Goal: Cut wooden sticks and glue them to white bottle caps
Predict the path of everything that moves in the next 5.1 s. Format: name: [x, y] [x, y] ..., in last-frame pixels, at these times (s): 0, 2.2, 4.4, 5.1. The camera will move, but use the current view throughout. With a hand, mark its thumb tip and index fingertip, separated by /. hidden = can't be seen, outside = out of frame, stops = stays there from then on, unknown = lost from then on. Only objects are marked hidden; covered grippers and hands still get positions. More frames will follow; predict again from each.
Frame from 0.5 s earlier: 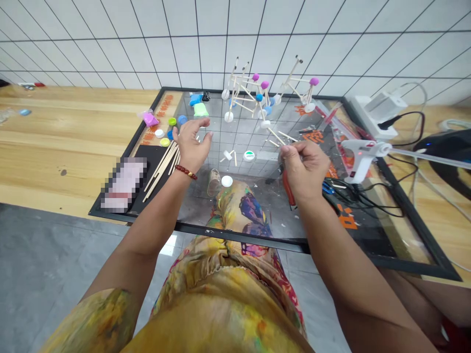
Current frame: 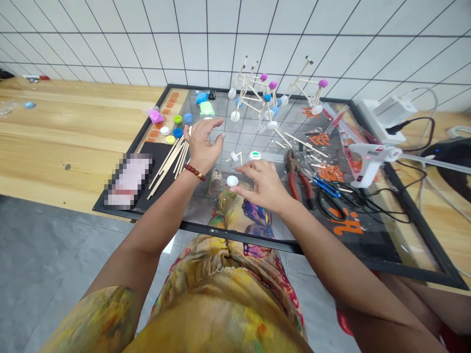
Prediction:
white bottle cap: [232, 180] [258, 128] [255, 157] [255, 160]
white hot glue gun: [372, 158] [407, 144] [306, 169] [299, 172]
left hand: [222, 137]/[224, 125] [266, 133]/[258, 123] [267, 167]/[259, 150] [269, 169]/[266, 154]
right hand: [230, 188]/[233, 173] [383, 136]/[383, 137] [296, 174]/[294, 178] [289, 178]/[299, 186]

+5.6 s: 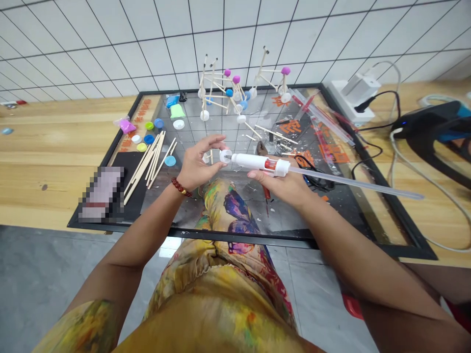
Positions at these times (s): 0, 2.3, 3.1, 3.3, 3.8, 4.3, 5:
white bottle cap: [225, 156] [224, 157] [223, 159] [222, 161] [220, 165] stops
white hot glue gun: [261, 164] [257, 164] [259, 166] [257, 172] [255, 176] stops
left hand: [230, 167]/[224, 138] [228, 163]/[224, 126] [226, 165]/[220, 124] [225, 166]/[222, 124] [225, 171]/[224, 128] [224, 174]/[226, 130] [226, 173]/[222, 125]
right hand: [243, 173]/[260, 178] [241, 173]/[247, 175] [242, 175]/[252, 178] [240, 181]/[261, 183] [239, 187]/[258, 185] [242, 189]/[261, 186] [238, 185]/[258, 187]

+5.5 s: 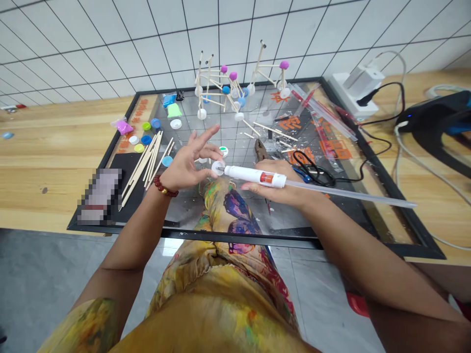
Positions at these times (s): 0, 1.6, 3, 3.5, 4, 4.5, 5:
white hot glue gun: [255, 176] [259, 166] [255, 168] [253, 172] [253, 172] [253, 172] [255, 166]
right hand: [238, 187]/[261, 187] [241, 175]/[266, 180] [237, 179]/[258, 184] [236, 181]/[259, 186] [234, 181]/[258, 186] [236, 181]/[259, 185] [237, 176]/[256, 182]

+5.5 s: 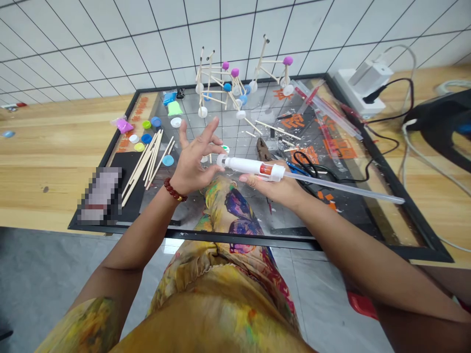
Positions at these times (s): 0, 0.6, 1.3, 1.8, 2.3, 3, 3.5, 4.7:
white bottle cap: [222, 162] [216, 155] [219, 156] [221, 156] [224, 163] [215, 152] [194, 135] [184, 135]
white hot glue gun: [256, 169] [260, 162] [303, 145] [267, 167] [260, 170] [316, 143] [343, 130] [346, 132]
left hand: [227, 166]/[220, 117] [222, 163]/[206, 112] unknown
right hand: [235, 178]/[259, 184] [244, 171]/[261, 178] [279, 151]/[280, 160] [244, 179]/[272, 180] [240, 180]/[269, 185] unknown

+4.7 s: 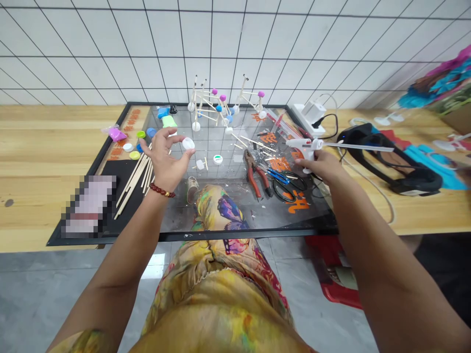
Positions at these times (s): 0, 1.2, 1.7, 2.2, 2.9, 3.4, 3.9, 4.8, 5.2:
white bottle cap: [188, 144] [178, 139] [174, 137] [174, 137] [174, 138] [174, 138] [212, 163] [209, 162] [209, 166]
white bottle cap with a stick through it: [199, 165] [199, 165] [199, 165] [199, 165] [200, 165] [211, 145] [227, 148] [217, 159] [215, 165]
left hand: [199, 148]/[178, 134] [183, 140]/[166, 128] [178, 142]/[156, 125] unknown
right hand: [296, 160]/[301, 159] [214, 151]/[212, 155] [235, 150]/[237, 152] [215, 151]/[217, 154] [200, 169]/[197, 163] [206, 148]/[205, 143] [228, 146]/[230, 147] [220, 160]/[224, 160] [221, 165]/[223, 167]

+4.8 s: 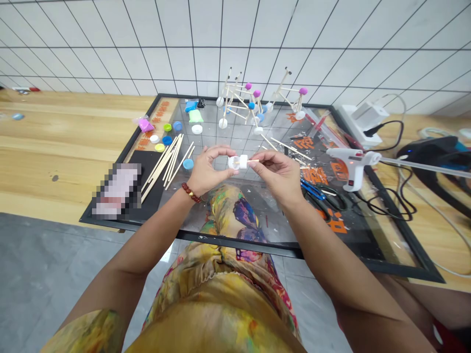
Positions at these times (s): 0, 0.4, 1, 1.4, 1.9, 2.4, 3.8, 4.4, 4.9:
left hand: [241, 173]/[235, 157] [242, 180]/[238, 161] [244, 181]/[235, 164] [243, 182]/[237, 165] [242, 184]/[243, 165] [244, 181]/[237, 162] [242, 178]/[238, 152] [243, 182]/[242, 144] [243, 180]/[237, 139]
right hand: [247, 163]/[252, 163] [248, 169]/[250, 171] [246, 172]/[246, 175] [244, 174]/[243, 175] [243, 174]/[243, 175] [238, 178]/[240, 161] [247, 170]/[245, 172] [247, 171]/[244, 172] [245, 175]/[244, 166]

